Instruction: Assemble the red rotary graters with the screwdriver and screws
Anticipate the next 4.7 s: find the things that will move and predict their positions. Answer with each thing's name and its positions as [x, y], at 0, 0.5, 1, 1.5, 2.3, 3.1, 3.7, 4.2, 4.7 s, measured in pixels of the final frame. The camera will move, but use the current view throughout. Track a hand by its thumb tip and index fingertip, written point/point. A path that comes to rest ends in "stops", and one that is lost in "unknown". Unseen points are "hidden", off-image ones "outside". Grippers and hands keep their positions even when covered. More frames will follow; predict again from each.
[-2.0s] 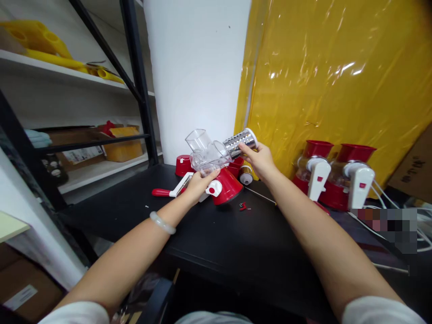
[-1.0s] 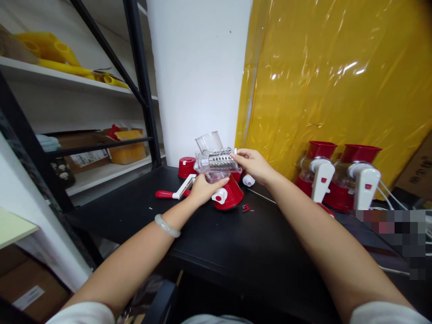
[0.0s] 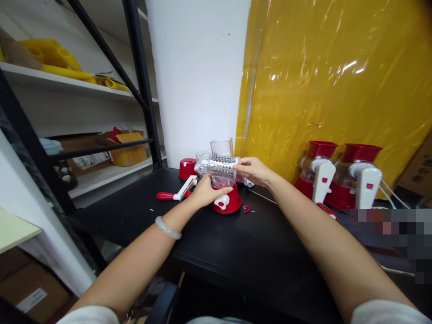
perforated metal grating drum: [223, 166] [232, 169] [232, 170] [231, 169] [232, 171] [233, 167] stops
white crank handle with red grip: [207, 199] [207, 199] [207, 199] [211, 191] [205, 170] [210, 168] stops
left hand: [230, 189]/[223, 174] [192, 190]/[186, 186] [208, 182]/[205, 182] [210, 198]/[209, 193] [205, 178]/[203, 162] [211, 175]/[207, 154] [213, 173]/[211, 152] [213, 175]/[210, 152] [215, 177]/[212, 152]
right hand: [233, 167]/[233, 170] [242, 171]/[244, 175] stops

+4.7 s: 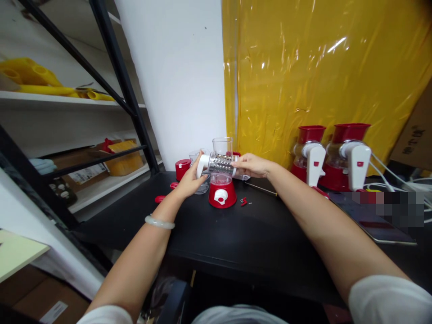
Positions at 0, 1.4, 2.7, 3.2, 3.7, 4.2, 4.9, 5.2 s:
white crank handle with red grip: [202, 167] [199, 149] [193, 151] [199, 186] [192, 157] [191, 179] stops
red food pusher: hidden hidden hidden hidden [234, 168] [234, 163] [219, 125] [215, 134]
left hand: [208, 175]/[202, 152] [190, 134]/[190, 135] [180, 140]/[177, 139] [182, 209]/[178, 207] [178, 149]/[175, 149] [178, 195]/[183, 191] [209, 128]/[202, 114] [210, 136]/[204, 122]
right hand: [229, 166]/[237, 170] [229, 166]/[225, 155] [228, 163]/[224, 153] [228, 163]/[224, 154] [233, 153]/[227, 152] [233, 167]/[233, 166] [212, 117]/[222, 122] [204, 132]/[212, 132]

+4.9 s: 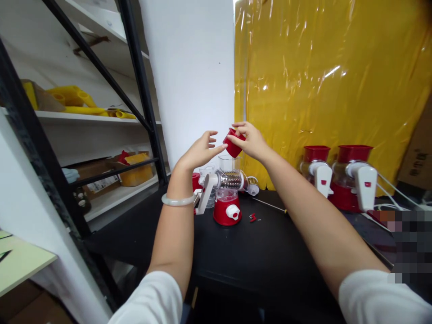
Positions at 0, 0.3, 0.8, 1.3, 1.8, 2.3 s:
white crank handle with red grip: [206, 193] [206, 193] [206, 193] [207, 193] [209, 195] [230, 199]
red food pusher: [234, 143] [230, 151] [230, 160] [230, 163] [229, 161] [232, 160]
left hand: [225, 145]/[218, 133] [226, 153]/[219, 139] [225, 170]/[223, 148] [226, 175]/[223, 151] [224, 172]/[222, 152] [219, 169]/[216, 149]
right hand: [228, 136]/[236, 140] [220, 149]/[227, 149] [221, 161]/[226, 157] [221, 167]/[227, 148] [224, 166]/[235, 144] [231, 162]/[237, 145]

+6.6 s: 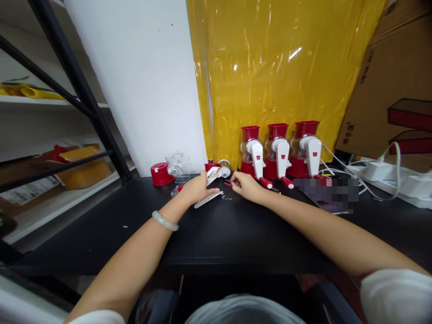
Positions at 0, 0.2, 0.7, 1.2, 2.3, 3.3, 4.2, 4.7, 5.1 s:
white crank handle with red grip: [211, 176] [205, 161] [220, 175] [222, 180] [221, 183] [214, 174] [222, 176] stops
small red locking clip: [228, 184] [232, 171] [228, 171] [228, 176] hidden [216, 166] [223, 179] hidden hidden
left hand: [218, 189]/[207, 178] [210, 169]/[201, 161] [223, 170]/[226, 175] [228, 176]/[229, 176] [221, 170]/[229, 184] [220, 173]/[220, 175] [223, 184]/[217, 183] [223, 186]/[217, 184] [226, 186]/[219, 184]
right hand: [232, 184]/[232, 185] [234, 171]/[235, 172] [233, 171]/[234, 173] [231, 177]/[230, 180] [227, 182]/[230, 160] [232, 176]/[233, 171] [229, 192]/[228, 194] [231, 183]/[233, 184] [230, 184]/[231, 183]

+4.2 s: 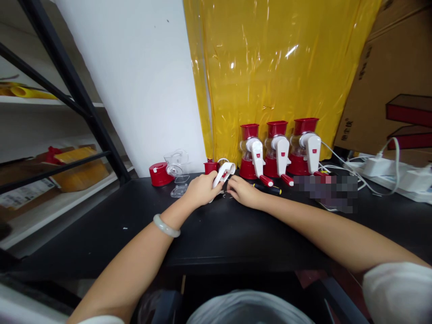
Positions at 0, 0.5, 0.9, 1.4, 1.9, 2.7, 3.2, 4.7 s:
white crank handle with red grip: [222, 175] [223, 175] [223, 176] [224, 177] [225, 177] [210, 163] [199, 159] [218, 171]
small red locking clip: [223, 177] hidden hidden hidden hidden [213, 166] [202, 159] hidden
white tapered handle cover: hidden hidden hidden hidden hidden [206, 200] [203, 189] hidden
left hand: [224, 183]/[218, 182] [224, 184]/[217, 183] [226, 185]/[219, 183] [226, 187]/[221, 184] [229, 188]/[223, 186] [210, 169]/[207, 172] [201, 162]/[200, 168] [231, 182]/[227, 168]
right hand: [229, 191]/[229, 193] [231, 182]/[234, 183] [230, 183]/[232, 182] [226, 185]/[228, 183] [228, 180]/[238, 166] [221, 193]/[215, 185] [216, 188]/[213, 180] [223, 181]/[220, 165]

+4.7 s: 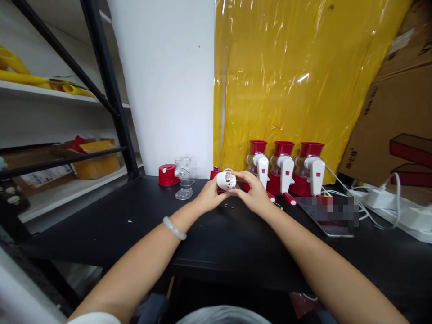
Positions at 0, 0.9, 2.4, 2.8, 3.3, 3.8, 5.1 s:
white crank handle with red grip: [225, 180] [226, 181] [227, 186] [227, 185] [221, 171] [222, 173] [233, 181]
left hand: [236, 192]/[234, 178] [234, 190]/[232, 180] [226, 190]/[230, 178] [233, 196]/[235, 177] unknown
right hand: [229, 189]/[228, 174] [233, 188]/[229, 171] [231, 191]/[228, 178] [230, 190]/[231, 182] [229, 188]/[230, 177] [228, 191]/[228, 193] [232, 187]/[237, 178]

